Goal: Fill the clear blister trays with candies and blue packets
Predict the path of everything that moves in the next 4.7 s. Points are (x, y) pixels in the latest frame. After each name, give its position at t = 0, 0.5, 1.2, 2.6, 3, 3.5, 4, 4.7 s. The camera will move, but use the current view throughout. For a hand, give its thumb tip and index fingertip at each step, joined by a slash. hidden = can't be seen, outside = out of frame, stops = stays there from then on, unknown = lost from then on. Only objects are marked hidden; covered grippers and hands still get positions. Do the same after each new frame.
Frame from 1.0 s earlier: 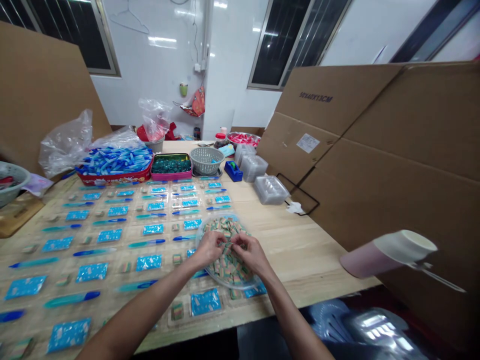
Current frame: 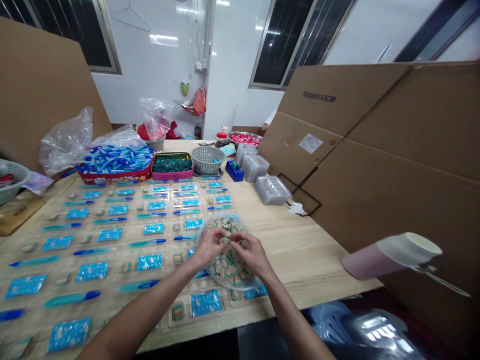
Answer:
left hand: (223, 245)/(228, 240) (227, 239)/(228, 237) (222, 241)/(224, 238) (229, 252)/(236, 244) (228, 250)/(236, 245) (222, 251)/(221, 235) (159, 245)/(158, 236) (108, 260)/(111, 261)
right hand: (233, 241)/(231, 240) (231, 242)/(231, 244) (231, 254)/(230, 255) (236, 244)/(234, 248) (235, 244)/(232, 247) (224, 247)/(225, 245) (164, 233)/(167, 232) (139, 230)/(136, 234)

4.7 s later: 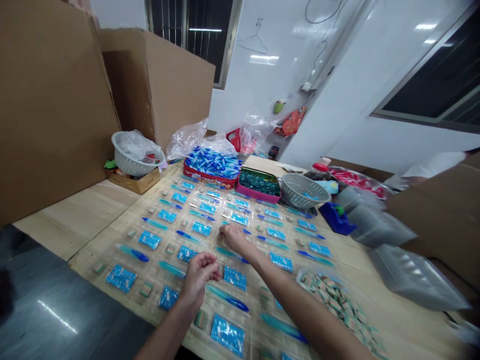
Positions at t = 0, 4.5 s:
round plastic basket of candies: (341, 312) outside
left hand: (221, 262)/(216, 260) outside
right hand: (225, 236)/(221, 238) outside

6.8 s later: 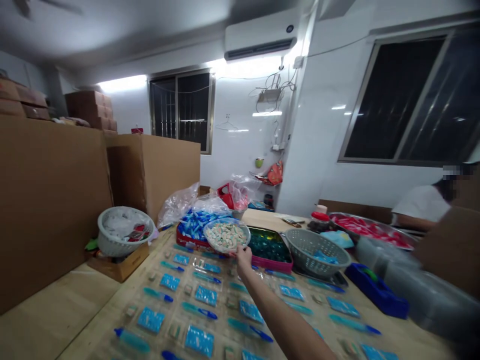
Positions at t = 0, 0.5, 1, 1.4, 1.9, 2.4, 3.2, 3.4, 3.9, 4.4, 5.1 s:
round plastic basket of candies: (227, 235) (216, 228) stops
right hand: (234, 242)/(239, 243) (220, 259)/(223, 257) outside unknown

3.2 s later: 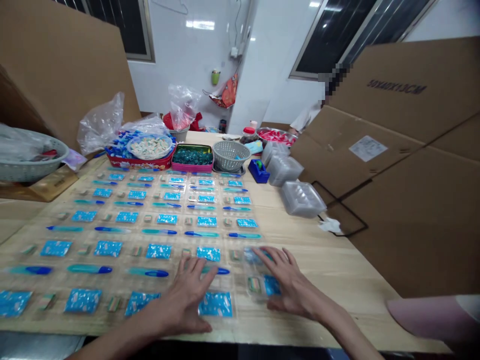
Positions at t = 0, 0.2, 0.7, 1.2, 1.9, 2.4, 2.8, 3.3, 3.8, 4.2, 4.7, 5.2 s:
clear blister tray with pen and blue packet: (207, 293) (202, 247) (207, 257) (204, 211) (208, 223) (205, 190) (207, 195) (207, 207) (205, 208) (205, 208) (205, 208) hidden
clear blister tray with pen and blue packet: (263, 275) (245, 247) (247, 259) (240, 214) (242, 233) (241, 194) (235, 195) (239, 209) (243, 212) (243, 212) (243, 212) hidden
clear blister tray with pen and blue packet: (203, 180) (203, 180) (203, 180) (203, 180) (203, 180) (203, 180) (203, 180) (203, 180) (205, 179) (205, 182) (208, 177) (204, 200)
clear blister tray with pen and blue packet: (232, 181) (232, 181) (232, 181) (232, 181) (232, 181) (232, 181) (232, 181) (232, 181) (232, 180) (234, 186) (247, 188) (237, 211)
left hand: (204, 332)/(216, 268) (202, 276)/(209, 233) (200, 283)/(217, 238) (197, 226)/(210, 196) (200, 241)/(220, 207) (201, 203)/(215, 177) (204, 209)/(219, 183) (208, 218)/(219, 190) (207, 190)/(207, 173) (205, 191)/(208, 173) (207, 186)/(211, 167) (198, 210)/(211, 189)
right hand: (268, 303)/(251, 249) (253, 269)/(240, 225) (260, 285)/(238, 235) (251, 231)/(237, 197) (254, 250)/(234, 213) (249, 207)/(238, 178) (240, 208)/(229, 179) (243, 223)/(233, 190) (229, 189)/(231, 170) (233, 195)/(232, 174) (243, 197)/(241, 172) (244, 227)/(237, 194)

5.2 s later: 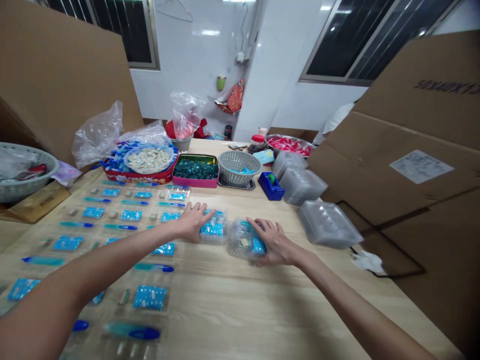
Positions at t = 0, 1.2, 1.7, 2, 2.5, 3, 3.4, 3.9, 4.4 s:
clear blister tray with pen and blue packet: hidden outside (127, 359) (142, 280) (141, 293) (148, 288) (158, 234) (163, 248) (163, 248)
clear blister tray with pen and blue packet: hidden (62, 353) (64, 351) (96, 276) (96, 286) (97, 283) (122, 233) (117, 249) (117, 249)
clear blister tray with pen and blue packet: (208, 225) (212, 210) stops
clear blister tray with pen and blue packet: (247, 240) (211, 255) stops
left hand: (199, 239)/(216, 212) outside/(72, 330) outside/(72, 314) (74, 314)/(101, 256) (66, 331)/(111, 259) (65, 318)/(110, 256) (104, 256)/(130, 214) (127, 221)/(135, 203) (129, 227)/(141, 202)
right hand: (257, 264)/(247, 218) outside/(104, 341) outside/(113, 317) (138, 310)/(132, 258) (136, 330)/(132, 267) (143, 320)/(135, 261) (156, 257)/(148, 217) (156, 219)/(158, 198) (168, 225)/(164, 200)

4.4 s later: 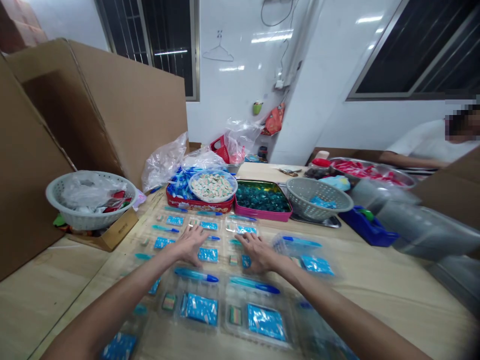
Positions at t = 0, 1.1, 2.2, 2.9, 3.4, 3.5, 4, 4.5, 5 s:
clear blister tray with pen and blue packet: outside outside outside outside outside outside outside outside (109, 329)
clear blister tray with pen and blue packet: (203, 249) (207, 227) (192, 276) (200, 269) (250, 252) (253, 252) (251, 247) stops
clear blister tray with pen and blue packet: (246, 255) (247, 232) (249, 272) (246, 299) (228, 306) (230, 292) (243, 289) stops
left hand: (201, 271)/(209, 237) (206, 243)/(213, 213) (182, 311)/(210, 254) (192, 299)/(209, 253) (256, 256)/(255, 232) (256, 247)/(251, 228) outside outside outside
right hand: (249, 274)/(235, 238) (243, 249)/(234, 214) (257, 299)/(238, 238) (262, 335)/(235, 272) (242, 340)/(220, 281) (243, 320)/(224, 269) outside outside outside/(92, 305)

